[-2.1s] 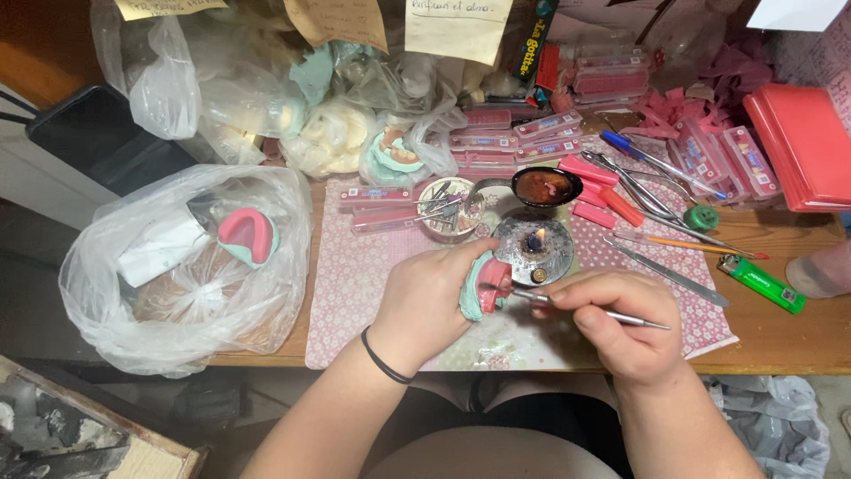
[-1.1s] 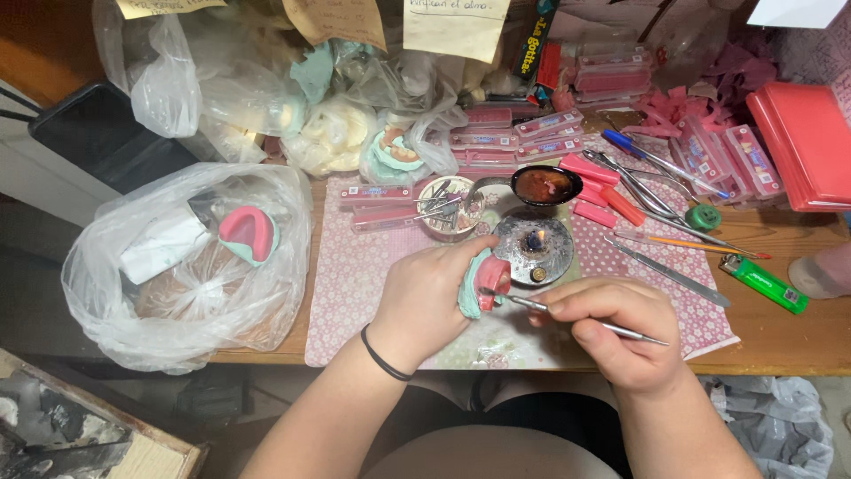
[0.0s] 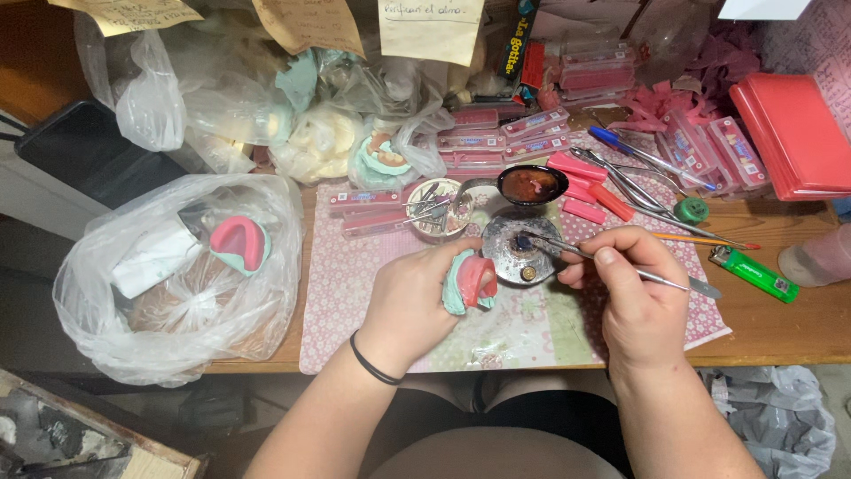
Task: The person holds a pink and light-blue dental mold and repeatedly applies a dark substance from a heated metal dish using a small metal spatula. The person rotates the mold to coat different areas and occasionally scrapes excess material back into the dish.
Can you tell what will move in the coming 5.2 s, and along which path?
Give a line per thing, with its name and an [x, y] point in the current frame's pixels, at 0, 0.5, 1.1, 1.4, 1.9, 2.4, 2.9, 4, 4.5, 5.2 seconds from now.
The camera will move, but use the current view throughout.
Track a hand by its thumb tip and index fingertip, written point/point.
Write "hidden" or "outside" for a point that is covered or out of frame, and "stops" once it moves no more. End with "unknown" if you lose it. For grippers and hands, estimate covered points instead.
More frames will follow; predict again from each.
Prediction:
metal wax spatula: [604, 261] [571, 312] [567, 317] [566, 318] [568, 323] [570, 323] [565, 304] [565, 303] [560, 307] [606, 258]
right hand: [598, 251]/[587, 249] [562, 319]/[534, 308] [562, 323]/[534, 317] [561, 324]/[534, 318] [567, 331]/[538, 322] [567, 328]/[536, 322] [563, 310]/[539, 298] [564, 312]/[538, 298] [553, 318]/[529, 302] [602, 254]/[594, 244]

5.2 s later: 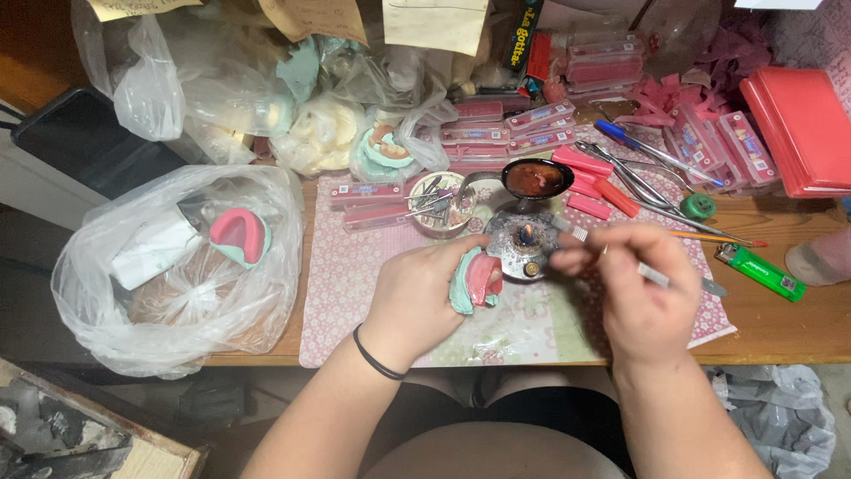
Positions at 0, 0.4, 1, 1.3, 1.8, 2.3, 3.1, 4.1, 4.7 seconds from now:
metal wax spatula: [612, 254] [610, 224] [566, 301] [564, 307] [568, 302] [566, 302] [620, 263] [628, 278] [580, 299]
pink wax dental rim: [483, 277] [482, 276] [482, 275] [481, 274] [480, 276] [480, 276] [478, 275] [474, 284] [479, 296]
left hand: [488, 290]/[488, 242] [484, 289]/[487, 242] [481, 282]/[484, 238] [481, 282]/[484, 238] [482, 282]/[483, 240] [479, 283]/[483, 239] [488, 280]/[484, 239] [496, 297]/[504, 253] [502, 309]/[508, 262]
right hand: [608, 250]/[600, 240] [612, 214]/[597, 209] [559, 311]/[540, 299] [565, 322]/[545, 309] [572, 311]/[548, 302] [562, 318]/[545, 303] [613, 263]/[598, 250] [622, 287]/[612, 253] [522, 354]/[560, 316]

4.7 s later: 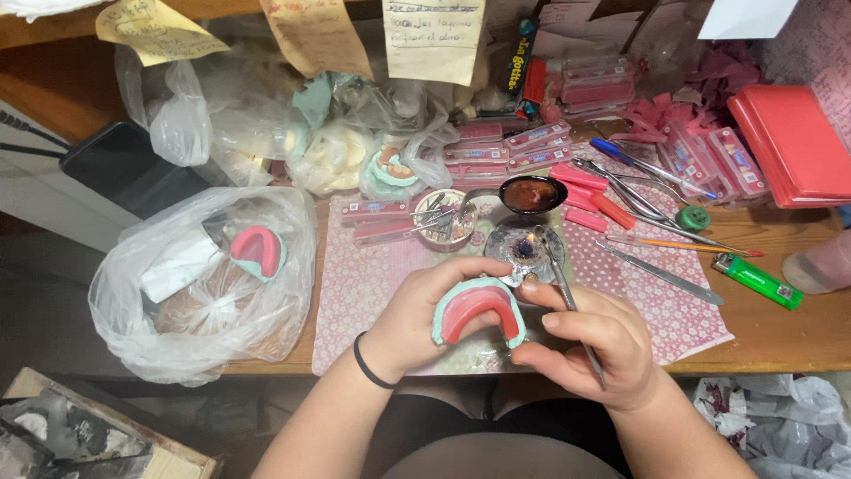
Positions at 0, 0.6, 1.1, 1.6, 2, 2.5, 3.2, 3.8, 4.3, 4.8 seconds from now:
metal wax spatula: [572, 306] [557, 302] [561, 297] [567, 299] [522, 303] [518, 299] [569, 291] [573, 283] [590, 294] [599, 272]
light-blue dental cast: [475, 293] [460, 309] [455, 306] [460, 325] [471, 342] [475, 335] [457, 320] [439, 318] [424, 316] [424, 316]
pink wax dental rim: [477, 305] [482, 318] [480, 314] [482, 317] [487, 338] [486, 328] [517, 315] [517, 316] [488, 288] [476, 288]
left hand: [498, 317]/[504, 273] [497, 322]/[501, 282] [495, 321]/[506, 276] [484, 313]/[481, 286] [463, 345]/[478, 309] [463, 319]/[472, 289] [448, 306]/[461, 272] [480, 294]/[483, 270] [475, 267]/[480, 261] [478, 269]/[489, 275]
right hand: [519, 360]/[552, 322] [506, 363]/[540, 320] [515, 374]/[545, 318] [521, 332]/[550, 316] [486, 326]/[508, 316] [482, 310]/[498, 315] [521, 294]/[548, 306] [521, 298]/[557, 296] [567, 292]/[569, 265] [593, 265]/[573, 256]

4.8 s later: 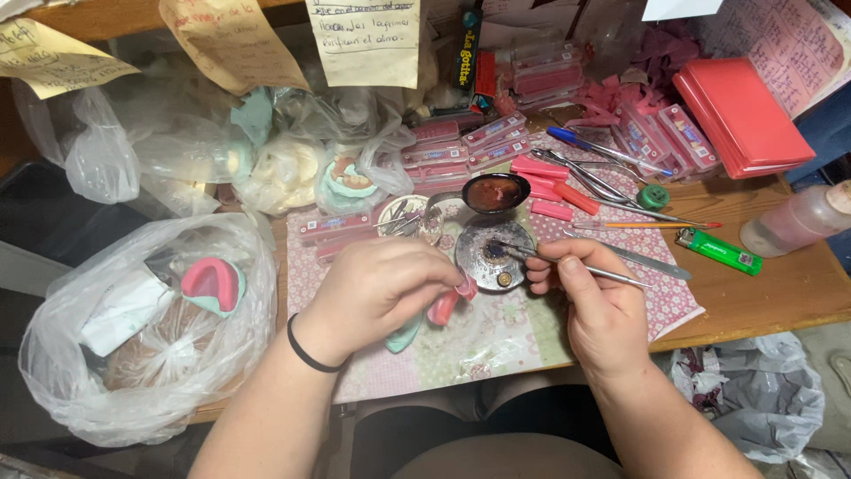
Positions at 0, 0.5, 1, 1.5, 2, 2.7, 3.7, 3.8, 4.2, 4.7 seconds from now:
metal wax spatula: [572, 265] [528, 288] [515, 295] [585, 176] [585, 160] [566, 268] [569, 267] [568, 277] [553, 294] [553, 293]
pink wax dental rim: [449, 301] [445, 322] [443, 330] [447, 317] [451, 312] [458, 306] [461, 310] [462, 310] [462, 321] [463, 325]
left hand: [449, 281]/[461, 285] [460, 302]/[472, 296] [460, 302]/[470, 296] [450, 290]/[458, 287] [440, 286]/[445, 282] [440, 284]/[445, 279] [447, 287]/[449, 281] [446, 287]/[450, 281] [450, 291]/[453, 287] [454, 296]/[455, 293]
right hand: [565, 259]/[544, 251] [489, 335]/[517, 304] [482, 320]/[503, 308] [553, 211]/[572, 182] [554, 177]/[565, 155] [565, 261]/[542, 252] [569, 265]/[553, 250] [577, 277]/[557, 267] [565, 291]/[539, 290] [565, 288]/[539, 289]

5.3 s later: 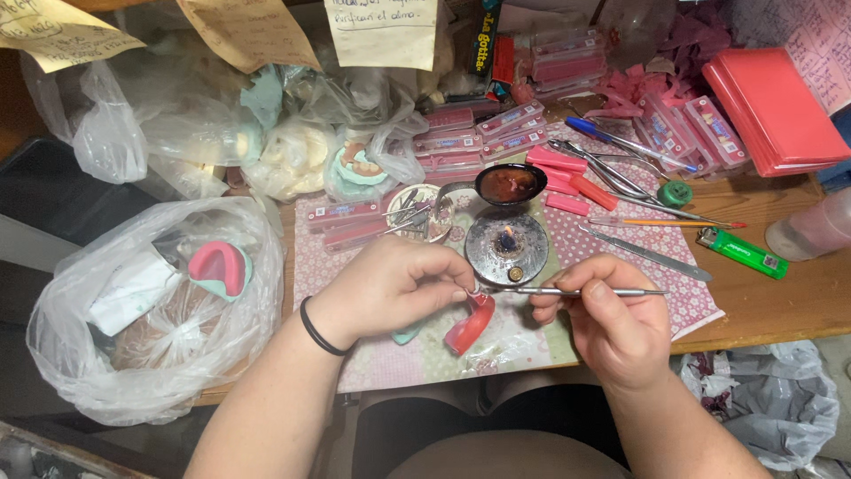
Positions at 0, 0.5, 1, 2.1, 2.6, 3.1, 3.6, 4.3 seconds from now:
metal wax spatula: [572, 291] [574, 295] [564, 302] [579, 301] [578, 293] [618, 212] [628, 238] [514, 310]
pink wax dental rim: [473, 325] [473, 325] [473, 325] [474, 325] [474, 326] [471, 302] [462, 276] [475, 290]
left hand: [466, 294]/[467, 291] [465, 293]/[466, 290] [465, 295]/[466, 291] [464, 296]/[465, 292] [465, 297]/[466, 293] [454, 275]/[455, 272] [446, 261]/[445, 252] [444, 289]/[443, 266]
right hand: [589, 288]/[562, 287] [593, 289]/[566, 290] [577, 301]/[552, 299] [593, 296]/[566, 294] [590, 288]/[566, 284] [608, 203]/[599, 201] [620, 231]/[615, 222] [470, 338]/[504, 327]

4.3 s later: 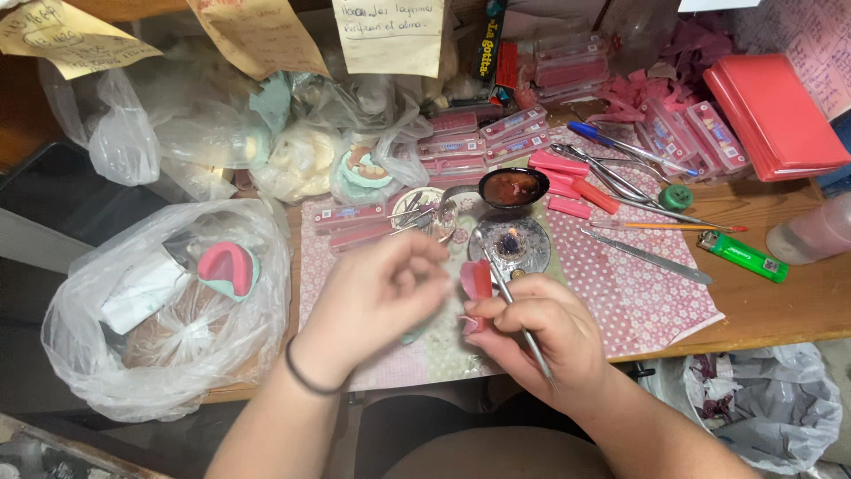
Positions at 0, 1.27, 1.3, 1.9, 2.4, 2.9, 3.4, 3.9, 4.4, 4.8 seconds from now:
metal wax spatula: [515, 309] [580, 260] [580, 260] [558, 318] [544, 331] [554, 327] stops
left hand: [446, 288]/[445, 265] [439, 318]/[440, 294] [439, 318]/[441, 294] [444, 318]/[446, 295] [444, 324]/[450, 302] [447, 324]/[451, 302] [443, 323]/[454, 302] stops
right hand: [472, 336]/[504, 325] [592, 256]/[573, 252] [592, 256]/[574, 254] [574, 325]/[545, 317] [554, 336]/[530, 329] [564, 331]/[543, 323] stops

